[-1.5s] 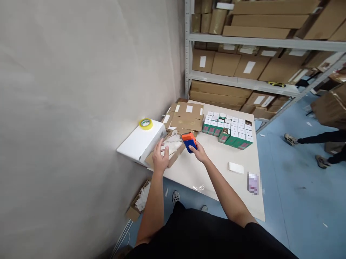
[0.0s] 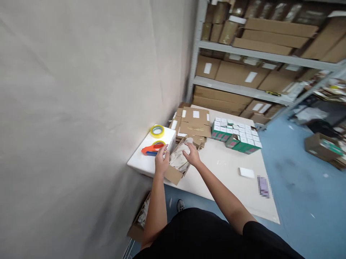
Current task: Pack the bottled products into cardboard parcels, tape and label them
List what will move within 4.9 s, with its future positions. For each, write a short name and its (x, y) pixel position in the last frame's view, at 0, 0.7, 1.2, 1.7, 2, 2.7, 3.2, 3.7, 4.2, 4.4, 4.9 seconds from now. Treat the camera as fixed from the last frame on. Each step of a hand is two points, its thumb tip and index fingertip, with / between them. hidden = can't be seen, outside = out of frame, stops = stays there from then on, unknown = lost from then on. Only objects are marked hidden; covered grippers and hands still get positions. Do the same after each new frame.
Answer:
small green and white product box: (233, 141) (233, 141) (233, 141) (233, 138) (229, 139) (228, 142) (218, 154) (216, 162) (216, 165) stops
left hand: (168, 151)/(169, 145) (230, 144)/(232, 140) (235, 140)/(235, 137) (233, 142)/(232, 138) (230, 143)/(229, 138) (227, 144)/(227, 139) (218, 156)/(216, 150) (215, 164)/(214, 158) (216, 167)/(216, 160) (215, 169)/(215, 162) (215, 170)/(215, 160)
right hand: (184, 152)/(183, 145) (242, 151)/(245, 145) (246, 140)/(246, 137) (239, 141)/(239, 138) (232, 140)/(232, 136) (232, 144)/(232, 140) (223, 157)/(223, 151) (221, 168)/(220, 162) (219, 167)/(218, 161) (221, 168)/(218, 161) (222, 162)/(222, 161)

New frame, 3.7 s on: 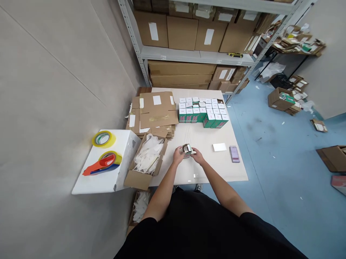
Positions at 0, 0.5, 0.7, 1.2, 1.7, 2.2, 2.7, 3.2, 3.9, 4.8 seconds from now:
small green and white product box: (187, 150) (188, 153) (188, 153) (188, 155) (191, 154) (189, 155) (191, 156) stops
cream bottle with shiny lid: hidden hidden hidden (188, 153) (191, 152) (189, 154) (197, 143) (204, 138) (202, 130) (206, 127)
left hand: (185, 153)/(183, 147) (187, 156)/(186, 148) (186, 158)/(186, 151) (187, 159)/(185, 148) (191, 157)/(189, 148) (190, 159)/(187, 150) (191, 160)/(187, 150) (195, 140)/(185, 122) (207, 127)/(185, 101) (213, 121)/(184, 101)
right hand: (191, 155)/(190, 148) (190, 155)/(188, 149) (192, 155)/(188, 149) (192, 148)/(192, 147) (193, 154)/(193, 151) (188, 158)/(191, 152) (197, 139)/(201, 134) (203, 130)/(206, 124) (201, 147)/(208, 119) (203, 142)/(220, 117)

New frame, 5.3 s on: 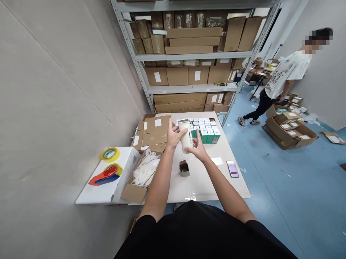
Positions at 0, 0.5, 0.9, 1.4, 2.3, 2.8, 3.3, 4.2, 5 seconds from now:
cream bottle with shiny lid: (186, 136) (186, 138) (187, 137) (186, 138) (186, 137) (185, 140) (182, 149) (181, 159) (187, 166)
left hand: (187, 129)/(170, 118) (187, 131)/(174, 120) (189, 131)/(175, 119) (188, 133)/(177, 120) (186, 131)/(173, 120) (184, 135)/(177, 119) (181, 148)/(184, 138) (180, 162)/(182, 153) (184, 171)/(186, 160)
right hand: (185, 148)/(197, 129) (185, 150)/(195, 131) (185, 149)/(196, 130) (184, 150)/(195, 131) (182, 149)/(195, 131) (183, 152)/(195, 132) (184, 160)/(189, 142) (186, 172)/(187, 162) (188, 173)/(189, 162)

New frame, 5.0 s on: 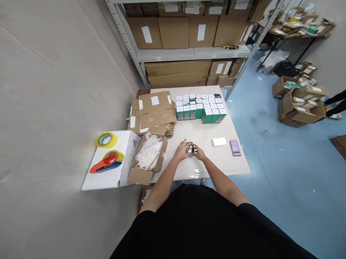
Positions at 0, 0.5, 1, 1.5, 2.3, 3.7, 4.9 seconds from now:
orange and blue tape dispenser: (108, 161) (108, 161) (108, 161) (108, 161) (108, 161) (112, 164) (201, 145)
small green and white product box: (191, 150) (191, 151) (187, 145) (183, 139) stops
cream bottle with shiny lid: (190, 149) (191, 150) (187, 144) (184, 138) (188, 138) hidden hidden
left hand: (188, 154)/(190, 143) (188, 149)/(189, 146) (184, 144)/(183, 141) (182, 138)/(178, 136) (182, 140)/(179, 132) (89, 197)/(85, 192) (172, 145)/(170, 139)
right hand: (192, 155)/(192, 144) (193, 155)/(196, 149) (190, 144)/(189, 142) (186, 136)/(185, 136) (201, 137)/(198, 133) (112, 171)/(114, 166) (203, 151)/(202, 149)

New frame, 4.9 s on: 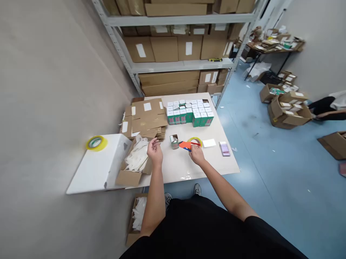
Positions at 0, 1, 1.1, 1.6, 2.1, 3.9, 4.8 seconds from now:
orange and blue tape dispenser: (190, 145) (220, 160) (223, 162) (220, 164) stops
brown cardboard carton with white labels: (148, 113) (148, 113) (148, 113) (148, 113) (148, 113) (148, 113) (138, 92)
left hand: (157, 143)/(156, 139) (187, 141)/(185, 137) (188, 139)/(186, 135) (179, 138)/(176, 132) (147, 151)/(143, 145) (137, 125)/(138, 124) (117, 115)/(118, 112)

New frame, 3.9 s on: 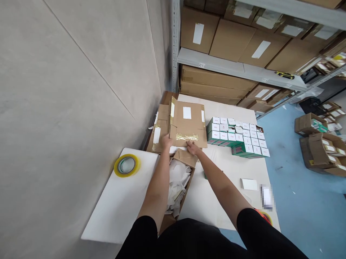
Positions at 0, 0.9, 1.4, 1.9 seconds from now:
brown cardboard carton with white labels: (188, 124) (192, 99) (225, 99) (265, 132)
left hand: (174, 138)/(174, 135) (167, 134)/(165, 127) (189, 133)/(187, 123) (225, 173)/(220, 149)
right hand: (186, 147)/(185, 143) (206, 136)/(207, 129) (254, 146)/(255, 133) (297, 195)/(296, 177)

